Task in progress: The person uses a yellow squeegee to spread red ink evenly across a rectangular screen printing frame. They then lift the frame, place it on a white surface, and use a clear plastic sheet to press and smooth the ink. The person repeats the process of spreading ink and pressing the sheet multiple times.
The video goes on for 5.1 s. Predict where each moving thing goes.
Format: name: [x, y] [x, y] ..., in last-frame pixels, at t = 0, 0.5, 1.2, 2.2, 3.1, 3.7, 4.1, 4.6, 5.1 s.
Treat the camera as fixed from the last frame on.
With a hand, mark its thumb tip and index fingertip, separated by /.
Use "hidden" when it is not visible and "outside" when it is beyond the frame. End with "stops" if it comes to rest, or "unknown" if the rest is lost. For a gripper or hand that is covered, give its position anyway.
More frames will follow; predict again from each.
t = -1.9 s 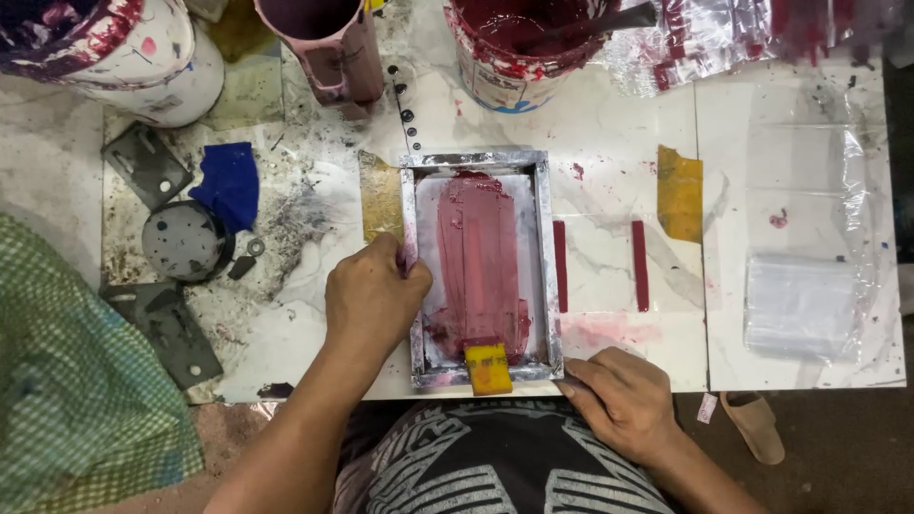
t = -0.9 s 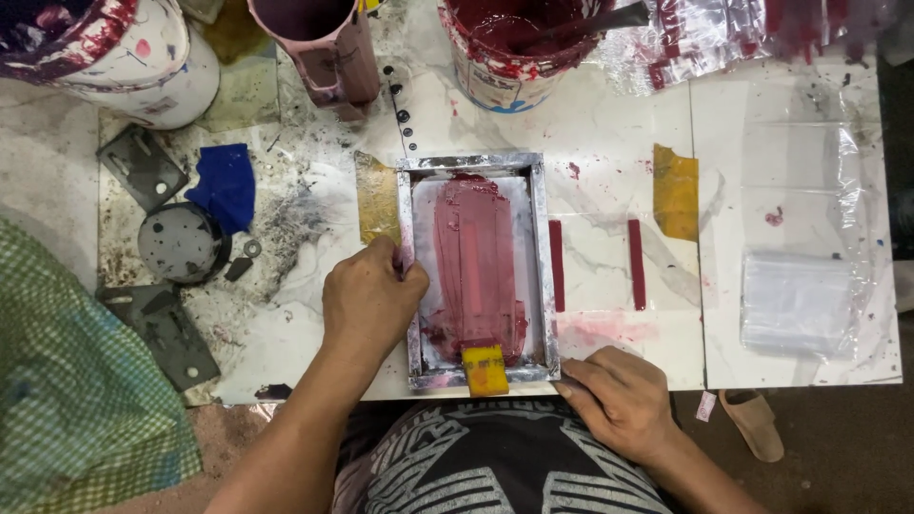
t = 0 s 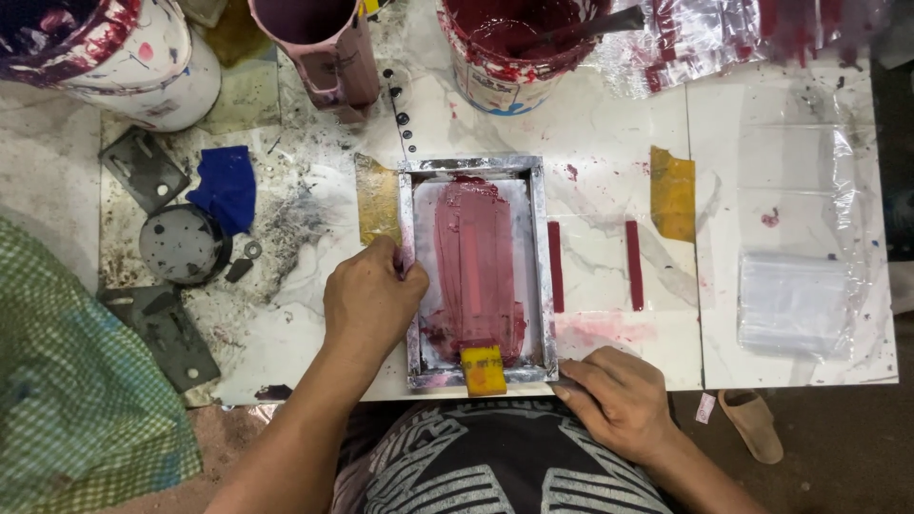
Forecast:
yellow squeegee: [483, 370] [483, 370] [483, 370] [483, 370] [477, 347] [486, 207] [455, 189] [495, 312] [492, 299]
left hand: [409, 272]/[394, 280] [413, 269]/[396, 276] [422, 270]/[411, 242] [455, 377]/[420, 269] [459, 391]/[424, 275] [461, 387]/[422, 284] stops
right hand: [555, 384]/[560, 366] [559, 388]/[564, 349] [547, 384]/[543, 360] [541, 378]/[539, 359] [504, 345]/[493, 344] [502, 221]/[501, 211] [458, 190]/[472, 192] [519, 318]/[525, 316] [502, 304]/[503, 301]

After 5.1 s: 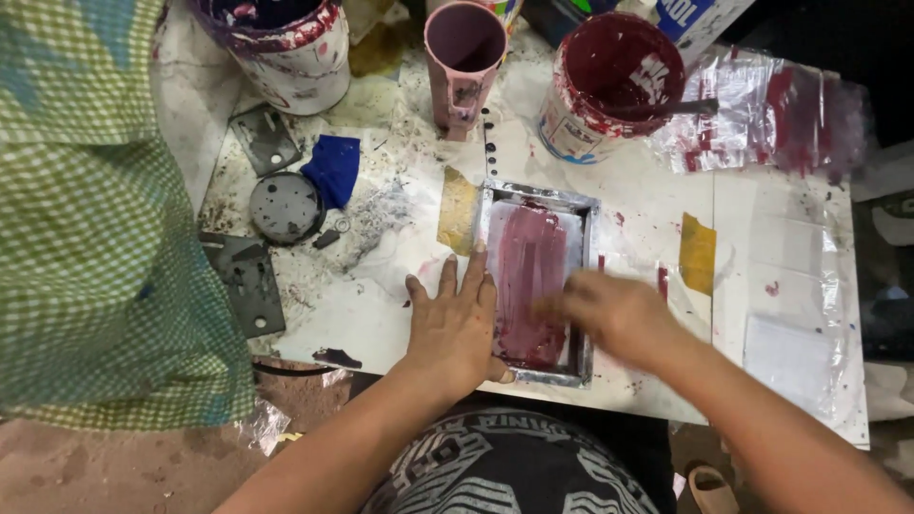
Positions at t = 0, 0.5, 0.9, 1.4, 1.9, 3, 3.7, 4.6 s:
yellow squeegee: [544, 307] [538, 241] [543, 215] [532, 339] [523, 324] [540, 205] [531, 224] [535, 278]
right hand: [557, 310]/[553, 311] [543, 248]/[543, 244] [548, 222]/[556, 220] [550, 345]/[544, 339] [541, 340]/[538, 339] [551, 209]/[552, 205] [534, 228]/[540, 225] [545, 293]/[543, 288]

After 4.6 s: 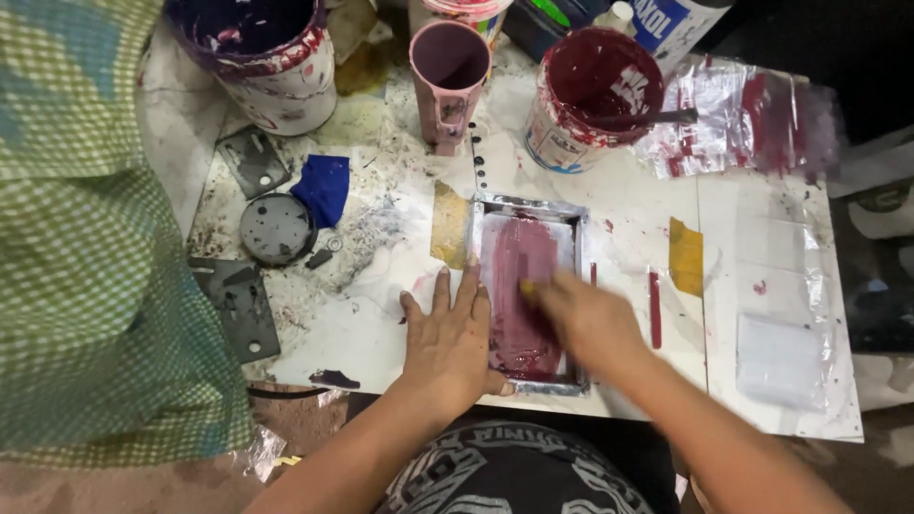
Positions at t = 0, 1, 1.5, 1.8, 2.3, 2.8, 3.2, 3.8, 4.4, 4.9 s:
yellow squeegee: [530, 288] [529, 231] [532, 224] [527, 248] [521, 233] [518, 295] [535, 284] [529, 232] [526, 229] [531, 305]
right hand: [541, 302]/[538, 297] [536, 236]/[537, 228] [548, 233]/[544, 226] [534, 247]/[536, 240] [531, 238]/[533, 234] [539, 310]/[531, 301] [545, 290]/[543, 280] [534, 235]/[533, 228] [534, 241]/[538, 233] [543, 303]/[539, 295]

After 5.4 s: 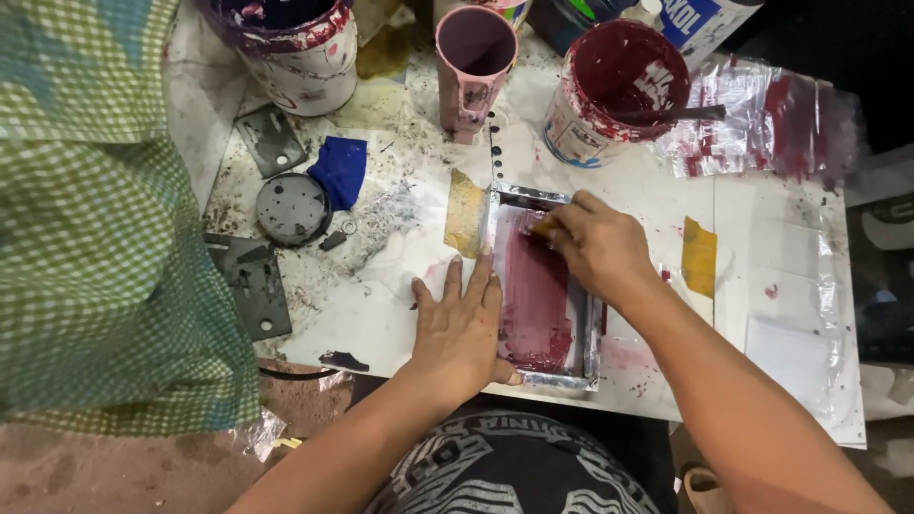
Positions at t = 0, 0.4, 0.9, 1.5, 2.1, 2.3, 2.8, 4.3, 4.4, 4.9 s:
metal screen printing frame: [544, 286] [544, 285] [543, 285] [543, 284] [543, 282] [540, 285] [537, 286] [527, 291] stops
yellow squeegee: [543, 227] [539, 212] [543, 324] [539, 248] [527, 313] [530, 354] [529, 368] [540, 372] stops
left hand: [517, 381]/[492, 282] [518, 380]/[493, 282] [518, 381]/[494, 284] [518, 380]/[493, 283] [517, 380]/[491, 281] [519, 380]/[494, 276] [515, 377]/[492, 274] [501, 271]/[471, 281] [497, 275]/[470, 282] [488, 284]/[468, 290]
right hand: [552, 234]/[549, 225] [548, 220]/[549, 215] [550, 323]/[551, 326] [544, 252]/[547, 243] [549, 326]/[546, 324] [553, 365]/[542, 358] [542, 380]/[540, 365] [708, 350]/[715, 331] stops

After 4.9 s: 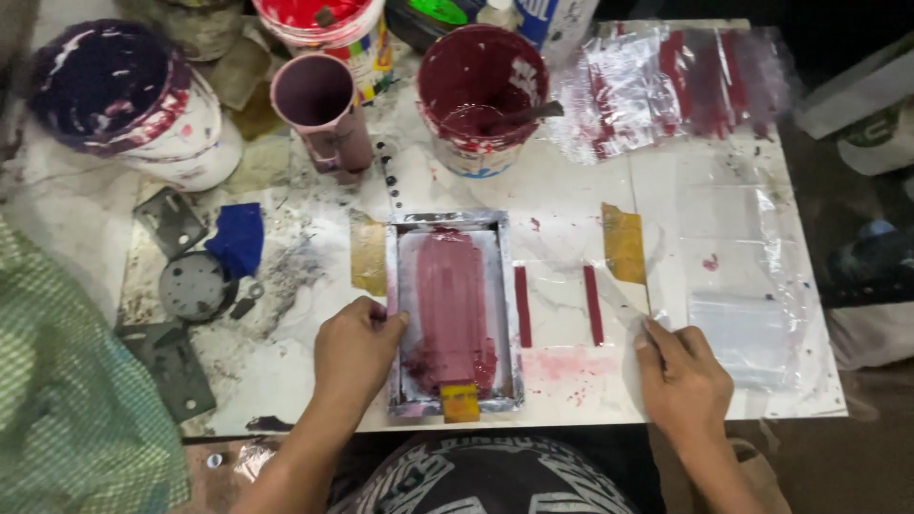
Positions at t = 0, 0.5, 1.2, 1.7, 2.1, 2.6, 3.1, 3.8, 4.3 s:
metal screen printing frame: [453, 314] [455, 311] [367, 303] [253, 282] [251, 265] [271, 270] [272, 271] [250, 275] [250, 275]
yellow squeegee: [460, 401] [460, 401] [359, 414] [259, 382] [240, 363] [257, 360] [256, 360] [249, 364] [249, 364]
left hand: [401, 318]/[387, 326] [395, 316]/[383, 333] [300, 323]/[300, 326] [176, 298]/[162, 313] [171, 274]/[159, 278] [188, 271]/[189, 276] [196, 261]/[168, 261] [423, 286]/[404, 266] [424, 294]/[416, 276]
right hand: [644, 338]/[649, 319] [647, 334]/[651, 320] [647, 333]/[650, 317] [648, 334]/[654, 314] [659, 336]/[673, 309] [661, 335]/[675, 308] [676, 343]/[687, 320] [706, 329]/[701, 331] [671, 311]/[669, 296]

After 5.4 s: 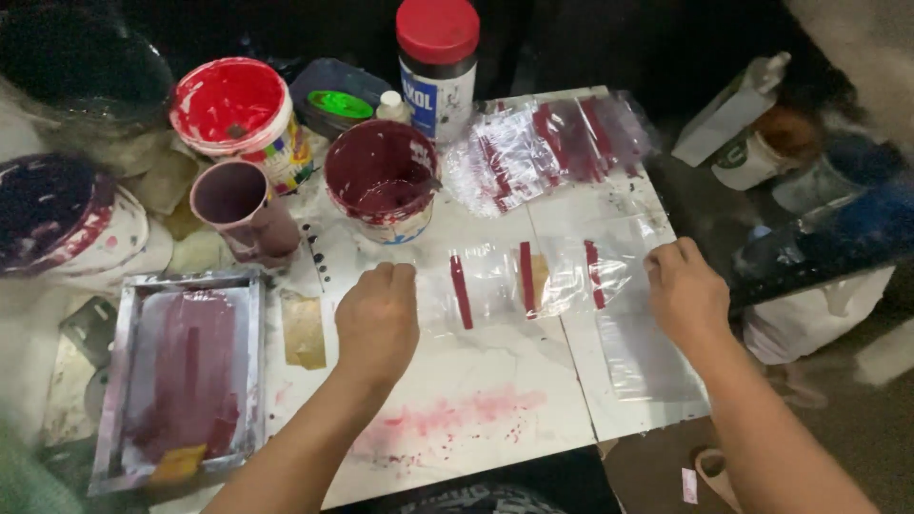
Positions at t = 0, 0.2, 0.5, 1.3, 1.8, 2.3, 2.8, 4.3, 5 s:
clear plastic sheet with red stripes: [527, 278] [576, 256] [580, 226] [557, 212] [573, 156] [568, 131] [556, 126] [547, 150] [547, 150]
clear plastic sheet: hidden hidden hidden hidden hidden hidden hidden [638, 349] [587, 334]
left hand: [406, 283]/[404, 287] [465, 237]/[467, 237] [476, 262]/[484, 239] [468, 300]/[472, 304] [490, 198]/[492, 204] [477, 157]/[484, 162] [489, 161]/[462, 146] [576, 361]/[578, 371] [559, 337]/[550, 310]
right hand: [658, 270]/[658, 265] [688, 211]/[692, 210] [679, 175]/[680, 174] [666, 151]/[671, 151] [674, 123]/[677, 129] [660, 103]/[659, 107] [651, 116]/[647, 93] [635, 365]/[629, 361] [633, 409]/[601, 365]

